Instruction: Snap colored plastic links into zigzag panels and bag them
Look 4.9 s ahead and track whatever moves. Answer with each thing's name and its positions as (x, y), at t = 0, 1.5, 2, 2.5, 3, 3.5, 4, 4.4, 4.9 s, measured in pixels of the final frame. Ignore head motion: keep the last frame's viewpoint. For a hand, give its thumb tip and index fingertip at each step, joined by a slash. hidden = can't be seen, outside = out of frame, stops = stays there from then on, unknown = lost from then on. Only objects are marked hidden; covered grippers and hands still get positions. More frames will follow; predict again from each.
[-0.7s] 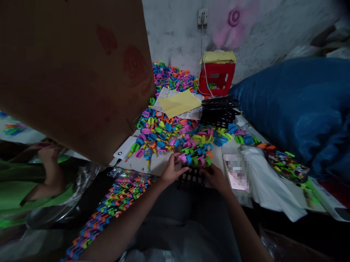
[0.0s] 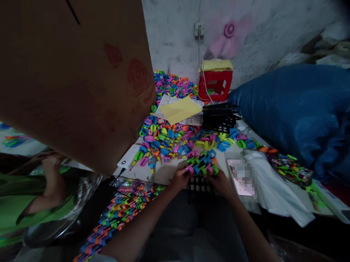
blue plastic link: (152, 162) (152, 162) (155, 163) (176, 169) (184, 176) (189, 172) (188, 172) (188, 172) (190, 174)
left hand: (194, 173)/(195, 170) (185, 171)/(188, 168) (155, 174)/(153, 178) (189, 183)/(188, 180) (189, 181)/(191, 178) (191, 181)/(192, 178) (190, 178)/(192, 180) (190, 179)/(192, 179) (162, 159)/(161, 164)
right hand: (206, 175)/(206, 174) (210, 179)/(211, 176) (204, 192)/(203, 184) (200, 205)/(197, 188) (201, 201)/(197, 186) (201, 199)/(197, 185) (190, 189)/(189, 174) (191, 180)/(189, 169) (193, 207)/(184, 200)

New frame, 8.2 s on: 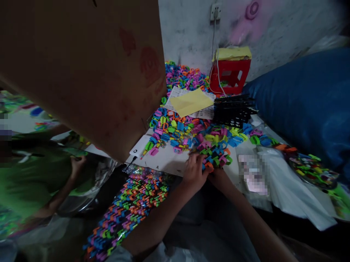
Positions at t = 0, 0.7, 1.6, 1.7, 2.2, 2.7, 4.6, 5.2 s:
blue plastic link: hidden hidden (175, 139) (177, 146) (233, 180) (221, 176) (218, 169) (218, 169)
yellow-green plastic link: hidden hidden hidden hidden (188, 166) (186, 160) (248, 196) (228, 177)
left hand: (213, 171)/(207, 158) (185, 142)/(184, 131) (179, 144)/(172, 135) (182, 153)/(175, 142) (192, 178)/(197, 170) (204, 180)/(205, 167) (234, 213)/(245, 213) (223, 181)/(224, 167)
right hand: (207, 173)/(203, 170) (208, 176)/(204, 173) (211, 187)/(205, 183) (205, 189)/(201, 182) (214, 180)/(213, 179) (213, 177)/(213, 177) (222, 188)/(218, 189) (218, 178)/(214, 175)

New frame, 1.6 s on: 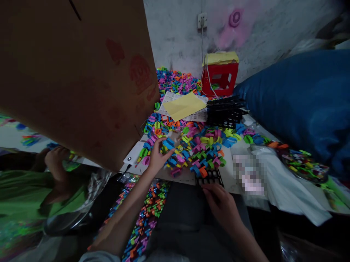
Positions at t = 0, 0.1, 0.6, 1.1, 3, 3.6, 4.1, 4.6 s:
blue plastic link: (168, 144) (171, 152) (229, 183) (218, 178) (212, 171) stops
yellow-green plastic link: hidden hidden (182, 171) (180, 165) (244, 198) (224, 180) (221, 176) (219, 172)
left hand: (173, 150)/(166, 140) (176, 158)/(168, 147) (187, 184)/(192, 175) (200, 185)/(200, 171) (230, 218)/(241, 217) (219, 184)/(219, 170) (223, 174)/(220, 164) (196, 174)/(194, 164)
right hand: (207, 191)/(201, 188) (201, 194)/(197, 187) (211, 183)/(210, 183) (210, 180)/(210, 180) (219, 191)/(215, 192) (216, 180)/(211, 178) (216, 180)/(215, 179) unknown

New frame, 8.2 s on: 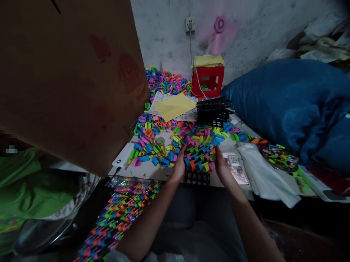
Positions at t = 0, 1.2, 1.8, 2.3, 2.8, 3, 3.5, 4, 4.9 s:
pink plastic link: hidden hidden hidden hidden hidden hidden hidden (164, 165) (180, 170)
blue plastic link: hidden hidden hidden hidden hidden hidden hidden (192, 165) (227, 194)
left hand: (182, 151)/(187, 145) (191, 147)/(193, 143) (196, 154)/(199, 146) (212, 155)/(213, 144) (211, 148)/(210, 141) (188, 155)/(189, 146) (182, 173)/(178, 177) (170, 179)/(169, 184) (193, 178)/(193, 176)

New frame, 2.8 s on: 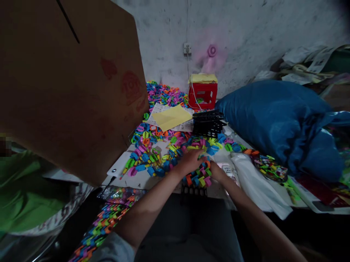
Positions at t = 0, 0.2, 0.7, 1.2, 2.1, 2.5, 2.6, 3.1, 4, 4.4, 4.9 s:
pink plastic link: hidden hidden hidden (160, 174) (176, 179) (186, 179) (187, 180) (188, 180) (187, 177) (186, 178) (188, 180)
blue plastic link: hidden hidden hidden (189, 174) (222, 204) (210, 192) (207, 192) (205, 189) (200, 186) stops
left hand: (205, 157)/(205, 151) (183, 164)/(185, 155) (178, 182)/(174, 187) (165, 188)/(164, 193) (189, 187)/(189, 185) (189, 187)/(188, 186) (190, 187)/(188, 185) (189, 187)/(190, 183) (186, 187)/(190, 184) (182, 180)/(184, 177) (184, 180)/(185, 183)

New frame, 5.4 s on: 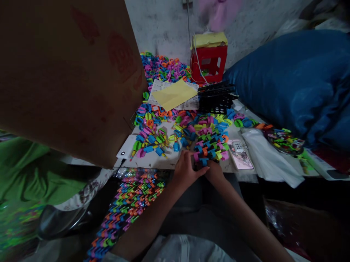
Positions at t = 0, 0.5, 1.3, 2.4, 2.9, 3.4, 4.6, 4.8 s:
blue plastic link: (204, 162) (197, 156) (203, 157) (204, 156) (204, 156) (204, 156) hidden hidden
blue plastic link: (176, 146) (176, 146) (176, 146) (176, 146) (163, 148) (228, 173) hidden hidden
left hand: (204, 165)/(196, 154) (199, 159)/(198, 152) (211, 161)/(206, 154) (182, 162)/(180, 156) (173, 158)/(173, 164) (201, 170)/(200, 167) (219, 158)/(210, 153) (220, 159)/(210, 154)
right hand: (200, 165)/(200, 163) (199, 163)/(200, 164) (204, 164)/(202, 166) (210, 169)/(206, 166) (210, 177)/(207, 171) (212, 169)/(210, 168) (211, 162)/(205, 160) (211, 163)/(207, 161)

